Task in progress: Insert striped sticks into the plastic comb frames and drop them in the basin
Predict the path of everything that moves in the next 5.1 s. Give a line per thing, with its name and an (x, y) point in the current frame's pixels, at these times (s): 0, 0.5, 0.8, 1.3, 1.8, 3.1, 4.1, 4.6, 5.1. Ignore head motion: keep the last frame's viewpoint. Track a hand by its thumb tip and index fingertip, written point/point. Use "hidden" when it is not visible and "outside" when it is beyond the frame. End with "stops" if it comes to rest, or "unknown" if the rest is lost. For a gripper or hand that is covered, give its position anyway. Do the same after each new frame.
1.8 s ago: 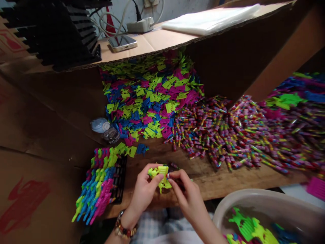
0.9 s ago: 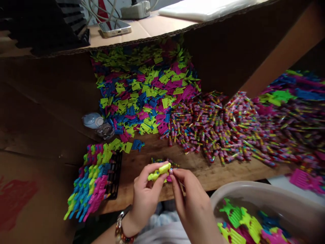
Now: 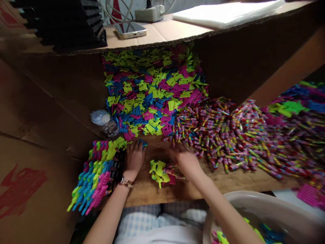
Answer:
blue comb frame: (144, 144) (150, 152) (156, 161) (160, 166) (157, 171) (158, 187) stops
striped stick: hidden (175, 146) (170, 164) (170, 167) (167, 171) (171, 184) stops
yellow-green comb frame: (129, 146) (129, 146) (129, 146) (129, 146) (129, 146) (153, 163) (155, 171) (156, 166) (156, 170)
striped stick: hidden hidden hidden hidden hidden (168, 165) (166, 172) (167, 168) (166, 172)
left hand: (145, 148)/(144, 142) (150, 153)/(148, 149) (159, 161)/(156, 154) (164, 168)/(162, 160) (145, 155)/(145, 149) (156, 162)/(153, 155) (159, 170)/(157, 162) (160, 168)/(160, 160) (159, 172)/(162, 164)
right hand: (174, 154)/(167, 152) (174, 150)/(169, 147) (169, 163)/(169, 161) (172, 171)/(169, 170) (166, 169)/(166, 173) (168, 166)/(167, 165) (166, 172)/(166, 174) (168, 172)/(167, 171) (166, 174)/(164, 175)

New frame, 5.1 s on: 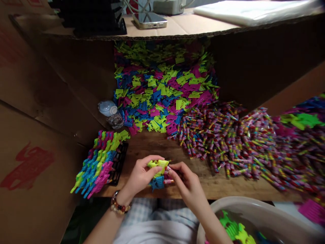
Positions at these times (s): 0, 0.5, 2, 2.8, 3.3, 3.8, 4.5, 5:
yellow-green comb frame: (159, 165) (159, 170) (167, 170) (182, 187) (201, 199) (190, 209) (173, 166) (151, 153)
striped stick: (170, 169) (170, 174) (177, 174) (189, 192) (198, 205) (193, 191) (187, 176) (188, 165)
left hand: (163, 167)/(165, 160) (165, 171)/(165, 162) (171, 171)/(172, 161) (179, 195)/(185, 185) (196, 209)/(202, 195) (192, 216)/(202, 215) (179, 170)/(174, 157) (157, 153)/(151, 142)
right hand: (169, 171)/(167, 171) (170, 172)/(169, 174) (178, 176)/(176, 176) (187, 215)/(189, 190) (193, 224)/(200, 195) (197, 224)/(192, 206) (188, 179)/(186, 177) (190, 167)/(187, 160)

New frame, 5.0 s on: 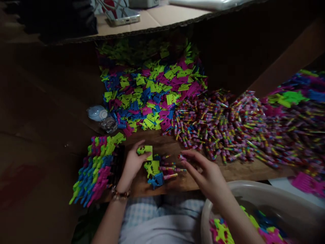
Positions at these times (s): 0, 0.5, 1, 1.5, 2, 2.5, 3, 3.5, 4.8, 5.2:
yellow-green comb frame: (146, 152) (147, 130) (146, 128) (155, 162) (161, 171) (156, 169) (154, 169) hidden hidden hidden
striped stick: (183, 159) (180, 150) (178, 143) (181, 157) (190, 174) (183, 173) (178, 171) (180, 172) (176, 183) (174, 181)
yellow-green comb frame: hidden hidden hidden (168, 159) (177, 174) (171, 172) (167, 170) (167, 171) (164, 184) (161, 178)
left hand: (152, 151)/(146, 141) (150, 132)/(145, 124) (147, 131)/(147, 126) (163, 156)/(163, 146) (170, 169)/(173, 145) (166, 168)/(170, 153) (161, 167)/(168, 157) (164, 170)/(171, 158) (172, 175)/(171, 171) (170, 172)/(167, 172)
right hand: (185, 160)/(181, 154) (165, 136)/(159, 134) (176, 144)/(174, 144) (181, 157)/(180, 155) (192, 175)/(187, 169) (184, 172)/(181, 172) (181, 172)/(178, 171) (172, 174)/(178, 173) (170, 186)/(173, 183) (176, 187)/(172, 186)

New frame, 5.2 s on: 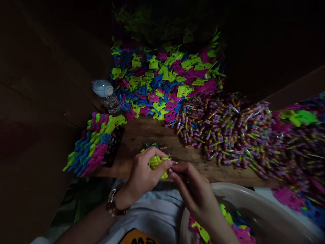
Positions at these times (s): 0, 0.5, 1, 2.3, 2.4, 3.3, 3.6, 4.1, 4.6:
yellow-green comb frame: hidden hidden hidden (141, 157) (138, 156) (157, 155) (158, 156) (159, 163) (158, 160)
striped stick: (172, 169) (171, 171) (170, 167) (171, 162) (170, 160) hidden hidden hidden hidden
yellow-green comb frame: (159, 165) (159, 169) (159, 164) (161, 159) (160, 157) hidden hidden hidden hidden
striped stick: hidden hidden hidden hidden hidden (180, 152) (174, 161) (171, 168) (169, 163)
left hand: (170, 161)/(166, 161) (167, 160)/(164, 162) (166, 160)/(165, 161) (151, 150)/(146, 142) (144, 146)/(141, 141) (162, 154)/(159, 146) (162, 156)/(160, 147) (163, 168)/(165, 161) (163, 178)/(161, 143)
right hand: (172, 176)/(169, 174) (170, 172)/(169, 172) (171, 174)/(168, 173) (169, 159)/(165, 160) (170, 158)/(166, 159) (186, 156)/(175, 148) (173, 162)/(168, 159) (173, 176)/(169, 166) (168, 163)/(166, 159)

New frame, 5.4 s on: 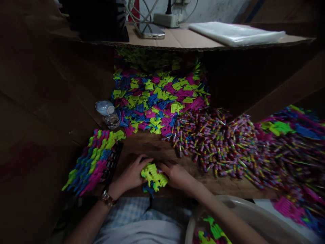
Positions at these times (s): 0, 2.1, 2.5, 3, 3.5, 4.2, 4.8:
bunch of comb frames with sticks: (154, 178) (209, 221) stops
handful of loose colorful comb frames: hidden hidden hidden (151, 137) (156, 133) (142, 141) (149, 147)
left hand: (144, 177)/(153, 160) (180, 182)/(181, 166) (137, 130)/(129, 124) (154, 130)/(151, 124) (153, 134)/(153, 120) (170, 150)/(172, 140) (152, 157)/(156, 153)
right hand: (164, 174)/(155, 164) (217, 193)/(209, 182) (181, 157)/(174, 154) (181, 155)/(172, 151) (176, 159)/(168, 156) (170, 163)/(163, 157) (175, 157)/(169, 149)

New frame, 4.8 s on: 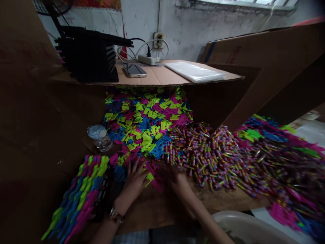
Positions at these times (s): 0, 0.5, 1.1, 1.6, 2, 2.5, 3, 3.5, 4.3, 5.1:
handful of loose colorful comb frames: (142, 169) (132, 169) stops
yellow-green comb frame: (149, 179) (149, 183) (153, 187) (155, 185) (154, 197) (166, 201) stops
striped stick: hidden (176, 158) (166, 189) (166, 188) (166, 200) (182, 200) (182, 200) (182, 200) (182, 200) hidden
pink comb frame: (158, 184) (158, 184) (158, 184) (158, 184) (158, 184) (161, 187) (159, 188) (158, 187) (158, 197) (167, 192)
red-tipped striped stick: hidden hidden (179, 188) (180, 200) (189, 211) (179, 200) (171, 192) (168, 193) (168, 201) (180, 200)
left hand: (147, 178)/(150, 173) (147, 186)/(153, 177) (158, 186)/(156, 178) (158, 187)/(157, 177) (158, 198)/(159, 189) (157, 189)/(165, 177) (161, 189)/(160, 178) (161, 191)/(161, 181) (159, 199)/(161, 190) (153, 175)/(155, 161)
right hand: (170, 176)/(163, 167) (178, 170)/(175, 164) (165, 188)/(164, 189) (168, 193)/(165, 186) (168, 204)/(165, 200) (188, 196)/(183, 188) (170, 192)/(169, 192) (169, 199)/(165, 195) (167, 206)/(166, 205) (182, 169)/(176, 163)

